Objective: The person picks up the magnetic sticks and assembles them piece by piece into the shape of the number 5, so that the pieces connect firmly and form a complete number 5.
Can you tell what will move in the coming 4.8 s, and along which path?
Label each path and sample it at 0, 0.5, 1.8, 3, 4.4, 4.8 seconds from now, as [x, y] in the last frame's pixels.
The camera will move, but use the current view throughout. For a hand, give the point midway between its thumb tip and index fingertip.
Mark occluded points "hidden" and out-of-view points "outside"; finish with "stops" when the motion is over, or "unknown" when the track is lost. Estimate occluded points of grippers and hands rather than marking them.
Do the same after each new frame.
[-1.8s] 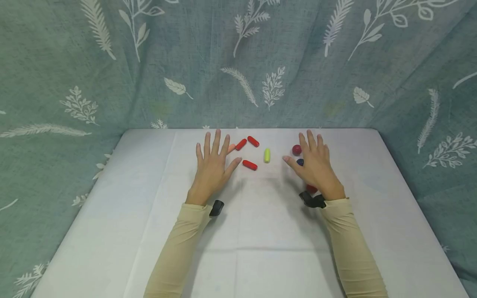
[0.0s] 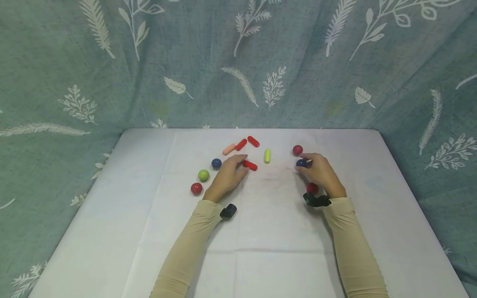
blue magnetic ball: [301, 164] [301, 165] [284, 163] [273, 167] stops
right hand: [289, 161] [290, 164] [274, 164] [264, 168] [260, 168] [260, 168]

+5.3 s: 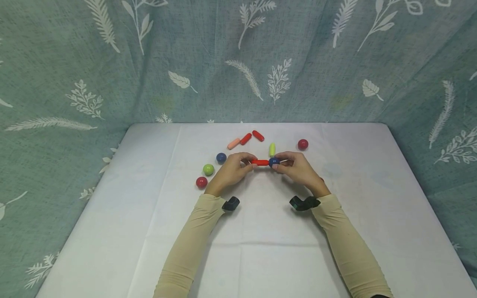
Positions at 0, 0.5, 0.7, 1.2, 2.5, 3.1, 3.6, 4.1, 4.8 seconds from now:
blue magnetic ball: [221, 158] [221, 158] [221, 158] [221, 158] [221, 158] [222, 159] [224, 157] [227, 154] [233, 156]
left hand: [247, 163] [247, 163] [246, 162] [233, 151] [212, 153] [214, 157] [215, 155] [219, 153] [225, 154]

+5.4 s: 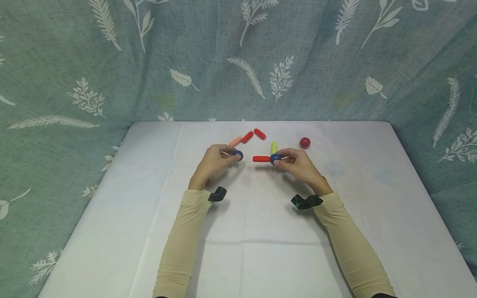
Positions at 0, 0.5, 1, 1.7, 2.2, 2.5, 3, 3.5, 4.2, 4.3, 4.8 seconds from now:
blue magnetic ball: [238, 156] [240, 157] [243, 158] [246, 159] [245, 162] [245, 165] stops
left hand: [230, 154] [232, 156] [235, 156] [238, 160] [238, 161] [238, 163] [238, 165] [238, 165] [239, 165] [238, 165] [232, 157]

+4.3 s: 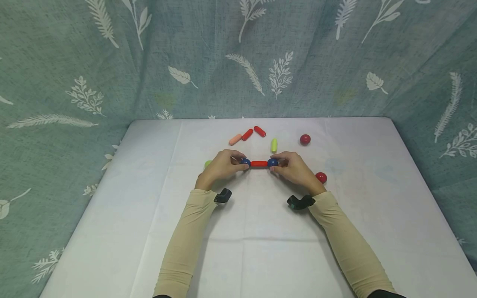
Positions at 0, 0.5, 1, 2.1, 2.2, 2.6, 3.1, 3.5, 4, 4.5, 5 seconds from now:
pink magnetic stick: [235, 139] [235, 139] [235, 139] [236, 139] [236, 139] [236, 139] [236, 139] [233, 139] [234, 144] [234, 154] [235, 164]
left hand: [238, 163] [231, 155] [221, 138] [225, 137] [225, 138] [226, 140] [228, 141] [224, 139] [225, 146] [226, 157] [226, 166]

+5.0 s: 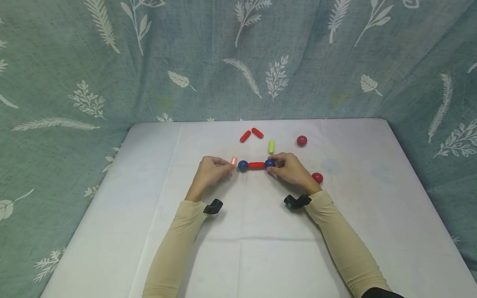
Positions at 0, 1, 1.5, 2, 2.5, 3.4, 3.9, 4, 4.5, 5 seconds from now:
pink magnetic stick: [233, 165] [236, 172] [239, 175] stops
left hand: [224, 167] [227, 174] [230, 175] [233, 177] stops
right hand: [259, 164] [259, 164] [259, 164] [258, 164] [258, 164] [259, 163] [267, 153] [270, 150] [295, 151] [306, 166]

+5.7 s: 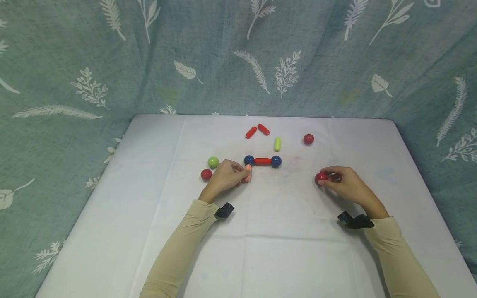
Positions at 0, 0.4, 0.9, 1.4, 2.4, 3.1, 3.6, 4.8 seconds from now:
red magnetic ball: [320, 179] [312, 176] [296, 172] [284, 172] [262, 176] [255, 182] [252, 185] [247, 186]
right hand: [311, 178] [302, 175] [287, 172] [275, 172] [252, 176] [247, 183] [242, 186] [240, 187]

